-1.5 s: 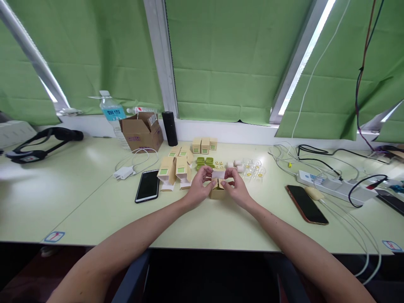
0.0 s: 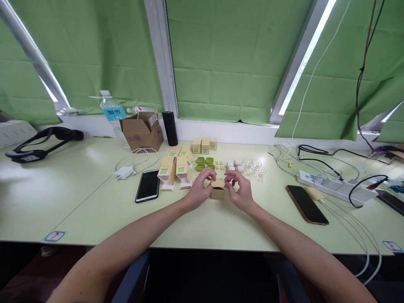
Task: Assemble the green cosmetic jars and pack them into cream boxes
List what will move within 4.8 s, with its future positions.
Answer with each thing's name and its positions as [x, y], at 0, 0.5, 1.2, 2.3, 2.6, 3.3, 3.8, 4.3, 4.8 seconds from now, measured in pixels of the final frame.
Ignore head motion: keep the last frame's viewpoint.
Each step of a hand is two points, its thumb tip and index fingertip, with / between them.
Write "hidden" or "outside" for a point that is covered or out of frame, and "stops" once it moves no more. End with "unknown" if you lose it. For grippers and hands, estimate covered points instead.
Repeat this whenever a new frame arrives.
cream cardboard box: [218, 189] [218, 190] [218, 190] [218, 188] [218, 185] [218, 179] [218, 178] [224, 151] [215, 149]
left hand: [216, 182]/[215, 182] [215, 186]/[216, 184] [216, 189]/[215, 188] [211, 176]/[212, 178] [209, 176]/[211, 178] [208, 181]/[213, 184] [205, 178]/[209, 176] stops
right hand: [226, 183]/[225, 177] [225, 184]/[223, 184] [225, 187]/[223, 191] [227, 192]/[228, 200] [226, 183]/[227, 187] [222, 189]/[223, 170] [222, 186]/[222, 170] [228, 154]/[230, 143] [220, 152]/[221, 146]

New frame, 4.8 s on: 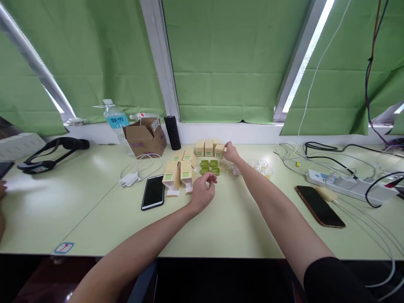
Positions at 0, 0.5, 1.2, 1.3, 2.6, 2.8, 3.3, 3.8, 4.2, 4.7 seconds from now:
green jar lid: [215, 170] [215, 170] [215, 170] [215, 170] [218, 181] [218, 182] [221, 189] [220, 185] [220, 179] [221, 179]
left hand: [211, 183]/[216, 182] [212, 184]/[216, 183] [215, 192]/[223, 192] [215, 191]/[223, 190] [209, 187]/[220, 180] [208, 187]/[219, 173] [217, 195]/[221, 185] [220, 190]/[219, 183] [219, 186]/[218, 176] [220, 185]/[220, 175]
right hand: [224, 153]/[225, 147] [220, 157]/[217, 154] [231, 184]/[229, 185] [230, 188]/[228, 189] [231, 185]/[228, 186] [232, 182]/[230, 183] [229, 171]/[225, 172] [230, 172]/[231, 175] [234, 170]/[235, 171] [229, 178]/[228, 178]

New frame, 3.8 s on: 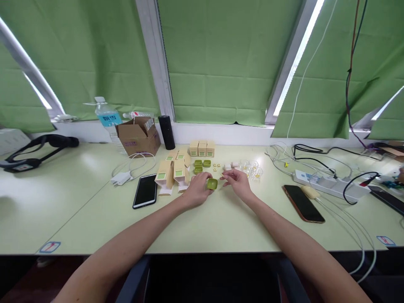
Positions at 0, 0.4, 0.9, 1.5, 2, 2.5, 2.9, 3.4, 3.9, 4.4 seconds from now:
green jar lid: [212, 183] [211, 178] [213, 178] [214, 180] [215, 181] [214, 182] [214, 183] [213, 179] [219, 176] [217, 178]
small gold lid ring: [223, 177] [225, 173] [219, 177] [217, 180] [216, 181] [215, 180] [215, 179] [214, 179] stops
left hand: [212, 189]/[212, 182] [211, 184]/[211, 175] [212, 183]/[212, 174] [215, 186]/[215, 176] [217, 187]/[215, 178] [217, 187]/[216, 180] [217, 188]/[217, 181] [215, 184]/[213, 175] [210, 177]/[211, 174] [214, 178]/[212, 181]
right hand: [222, 172]/[223, 174] [226, 169]/[227, 171] [221, 177]/[220, 176] [220, 180]/[217, 181] [221, 180]/[218, 182] [220, 180]/[218, 184] [220, 181]/[218, 185] [220, 183]/[215, 172] [221, 181]/[220, 171] [218, 183]/[217, 174]

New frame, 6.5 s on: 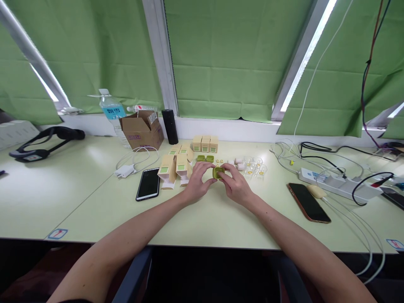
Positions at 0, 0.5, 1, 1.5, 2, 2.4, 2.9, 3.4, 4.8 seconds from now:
white inner jar cup: [241, 167] [241, 167] [241, 167] [241, 167] [240, 166] [240, 166] [231, 164] [221, 172] [221, 174]
left hand: [216, 178]/[216, 169] [216, 178]/[216, 169] [216, 178]/[216, 169] [216, 179]/[216, 168] [213, 174]/[208, 164] [213, 176]/[210, 166] [212, 176]/[210, 166] [214, 178]/[215, 168] [219, 181]/[216, 169]
right hand: [223, 178]/[215, 174] [225, 178]/[215, 175] [223, 178]/[216, 176] [221, 178]/[220, 173] [238, 168]/[233, 160] [243, 169]/[238, 167] [230, 164]/[233, 162] [220, 173]/[221, 171] [219, 174]/[217, 174]

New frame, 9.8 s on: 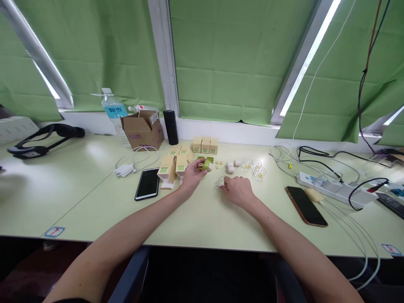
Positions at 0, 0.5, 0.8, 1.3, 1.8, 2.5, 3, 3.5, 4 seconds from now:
green jar lid: [206, 164] [210, 169] [213, 175] [214, 178] stops
small gold lid ring: [201, 165] hidden hidden hidden hidden [215, 176] stops
clear jar base: [222, 183] [215, 185] [214, 185] [214, 185] stops
left hand: [209, 171]/[206, 160] [213, 176]/[212, 164] [213, 181]/[218, 170] [210, 184]/[218, 173] [211, 185]/[219, 173] [215, 185]/[214, 172] [215, 187]/[215, 173] stops
right hand: [224, 187]/[227, 187] [215, 191]/[220, 181] [216, 191]/[219, 185] [215, 191]/[221, 187] [215, 191]/[222, 187] [215, 189]/[222, 186] [219, 175]/[216, 176] stops

